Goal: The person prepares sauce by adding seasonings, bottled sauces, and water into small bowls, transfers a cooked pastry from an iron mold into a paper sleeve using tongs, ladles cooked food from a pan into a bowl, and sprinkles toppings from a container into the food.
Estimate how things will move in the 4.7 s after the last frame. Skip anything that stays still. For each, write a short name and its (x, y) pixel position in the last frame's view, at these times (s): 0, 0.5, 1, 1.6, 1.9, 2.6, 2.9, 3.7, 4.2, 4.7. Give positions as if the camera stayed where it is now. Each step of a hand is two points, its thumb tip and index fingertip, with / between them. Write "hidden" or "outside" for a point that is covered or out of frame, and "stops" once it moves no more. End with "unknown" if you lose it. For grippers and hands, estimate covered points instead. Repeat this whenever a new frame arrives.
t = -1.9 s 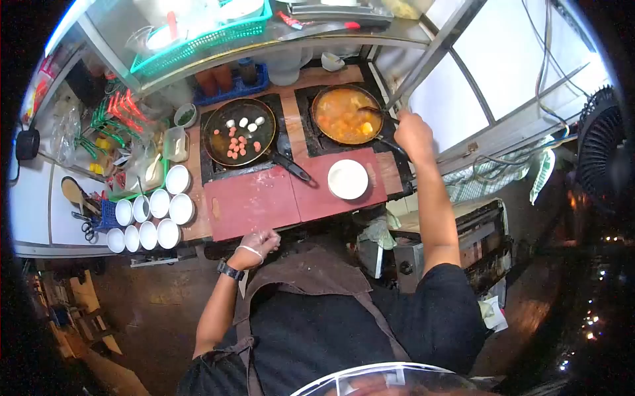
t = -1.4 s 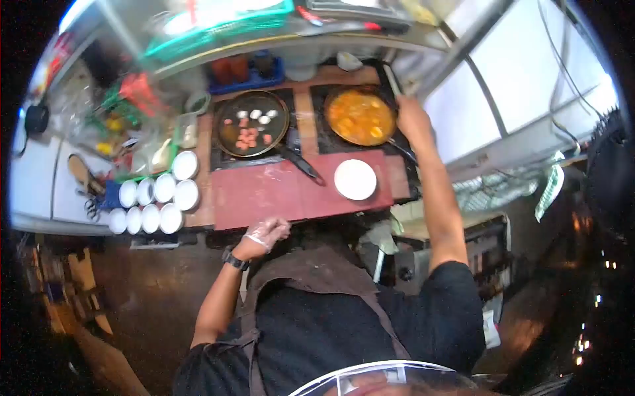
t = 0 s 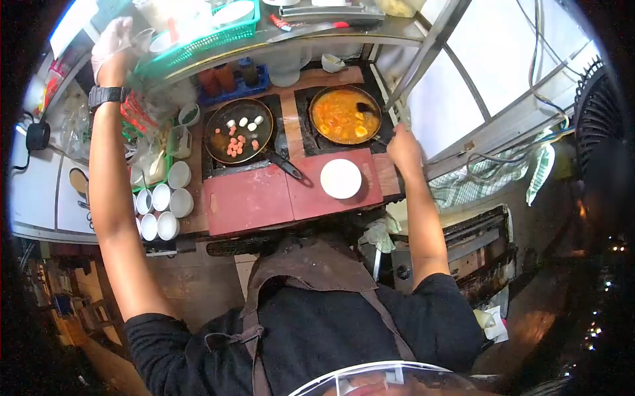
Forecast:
black ladle: (377, 117) (380, 112) (374, 109) (365, 112) (370, 98) (356, 109) (354, 112) (354, 120) (352, 126) (376, 131)
small metal spoon: hidden (283, 228) (293, 157) (302, 110) (312, 111) (318, 113) (315, 115) (314, 119) (312, 122) (291, 136)
left hand: (131, 24)/(128, 22) (271, 178)/(271, 182) (310, 218)/(323, 209) (296, 95)/(302, 103) (308, 84)/(317, 94) (321, 91)/(325, 96) (312, 95)/(320, 95) (311, 93)/(319, 101) (310, 96)/(316, 102) (287, 111)/(293, 122)
right hand: (399, 138)/(402, 130) (400, 135)/(401, 127) (394, 132)/(395, 125) (398, 135)/(397, 127) (406, 135)/(407, 125) (398, 142)/(399, 131) (397, 144)/(397, 133) (400, 155)/(401, 143) (399, 164)/(399, 151) (398, 151)/(398, 144)

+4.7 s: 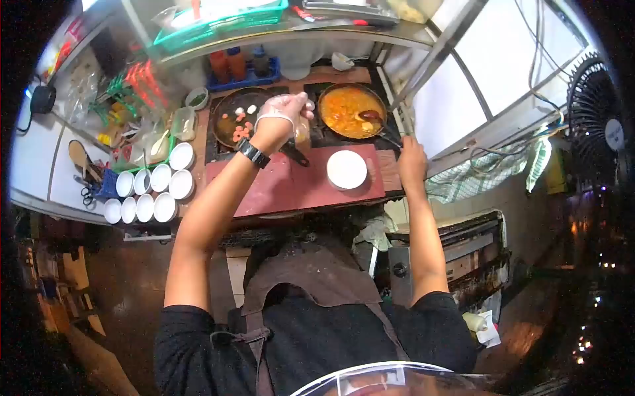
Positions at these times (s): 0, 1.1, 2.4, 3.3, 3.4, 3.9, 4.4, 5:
black ladle: (383, 127) (372, 135) (372, 135) (385, 125) (383, 129) (358, 114) (351, 102) (374, 108)
small metal spoon: (307, 119) (115, 282) hidden hidden hidden hidden hidden hidden
left hand: (305, 94)/(309, 106) (128, 210)/(134, 236) (169, 10)/(165, 5) (132, 29)/(146, 9) (170, 100)/(187, 88) (239, 230)/(233, 240) (264, 180)/(261, 192) (290, 157)/(289, 168)
right hand: (403, 147)/(403, 140) (176, 356)/(167, 354) (407, 376)/(415, 365) (381, 154)/(398, 141) (382, 153)/(398, 146) (377, 123)/(376, 117) (372, 105)/(367, 99) (393, 118)/(386, 111)

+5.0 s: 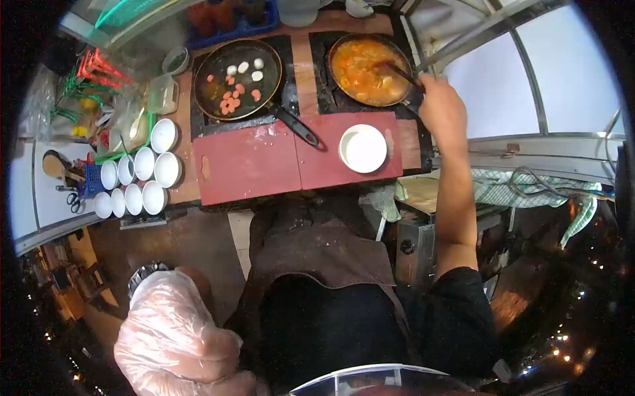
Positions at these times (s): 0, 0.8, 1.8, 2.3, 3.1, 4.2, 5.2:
black ladle: (403, 75) (403, 89) stops
small white bowl: (154, 197) (154, 197) (193, 197) (213, 180) stops
red and white seasoning packet: hidden hidden (105, 128) (201, 161) (204, 157) (210, 160) hidden
left hand: (299, 204)/(298, 210) (203, 218)/(196, 202) (177, 222)/(177, 220) (183, 167)/(191, 155) (188, 163)/(187, 148) (196, 161)/(198, 145) (156, 234)/(157, 224)
right hand: (429, 95)/(420, 83) (423, 116)/(421, 101) (108, 128)/(107, 117) (201, 169)/(207, 146) (210, 167)/(215, 145) (214, 172)/(222, 153) (90, 112)/(89, 104)

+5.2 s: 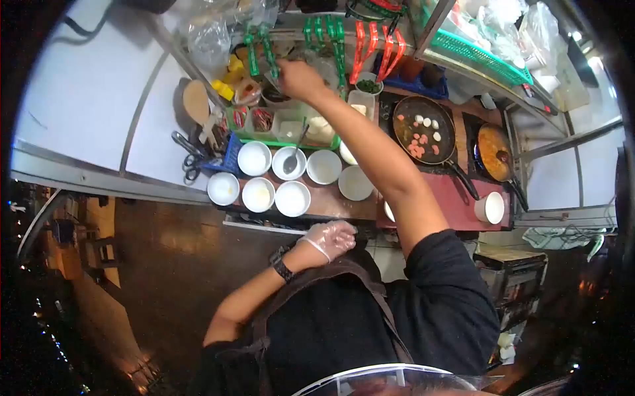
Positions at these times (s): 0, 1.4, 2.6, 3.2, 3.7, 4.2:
shiny metal spoon: hidden hidden (436, 124) hidden hidden (423, 181)
left hand: (349, 243)/(353, 233) (359, 252)/(357, 243) (373, 256)/(374, 250) (354, 264)/(353, 258) (357, 263)/(357, 257) (371, 258)/(372, 253)
right hand: (280, 76)/(278, 67) (380, 39)/(388, 35) (463, 128)/(453, 126) (383, 39)/(384, 33) (400, 41)/(402, 36) (449, 174)/(440, 175)

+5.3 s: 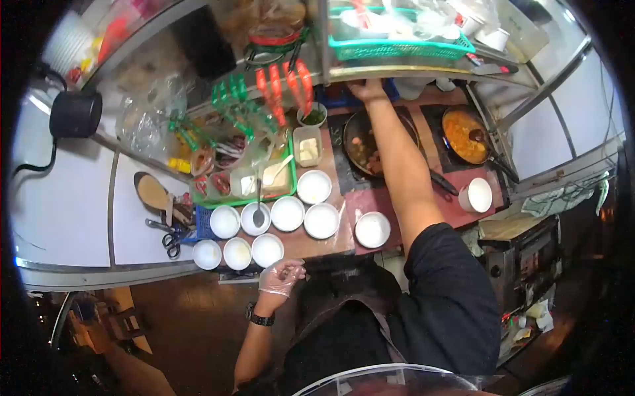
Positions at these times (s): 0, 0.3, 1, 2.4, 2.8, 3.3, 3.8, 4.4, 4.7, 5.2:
orange sauce bottle with red cap: hidden hidden (364, 145) (353, 208) (358, 181) hidden hidden hidden hidden hidden
red sauce bottle with blue cap: hidden hidden (464, 206) (420, 210) (422, 184) hidden hidden hidden hidden hidden
dark sauce bottle with blue cap: (388, 85) (388, 85) (388, 85) (388, 85) (388, 85) (386, 90) (385, 95) (390, 214) (388, 216) (388, 209)
left hand: (300, 267)/(301, 262) (338, 169)/(340, 170) (368, 145)/(356, 127) (372, 213)/(358, 193) (365, 176)/(356, 159) (335, 63)/(333, 56) (342, 137)/(351, 131) (335, 266)/(346, 265) (335, 277)/(344, 278) (334, 277)/(343, 277)
right hand: (361, 57)/(352, 51) (374, 67)/(363, 65) (431, 220)/(449, 192) (400, 204)/(408, 189) (421, 166)/(411, 159) (372, 58)/(361, 52) (390, 81)/(382, 75) (390, 222)/(390, 196) (387, 224)/(389, 199) (386, 213)/(388, 190)

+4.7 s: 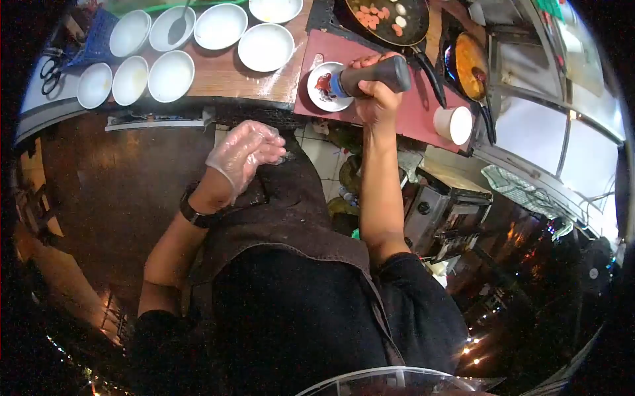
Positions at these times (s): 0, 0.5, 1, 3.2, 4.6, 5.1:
red sauce bottle with blue cap: hidden hidden hidden (535, 104) (487, 80) hidden
left hand: (260, 135)/(272, 140) (258, 135)/(270, 140) (269, 131)/(280, 134) outside outside outside
right hand: (367, 86)/(383, 57) (370, 72)/(388, 46) (372, 76)/(386, 50) (536, 94)/(543, 102) (505, 73)/(482, 59) outside

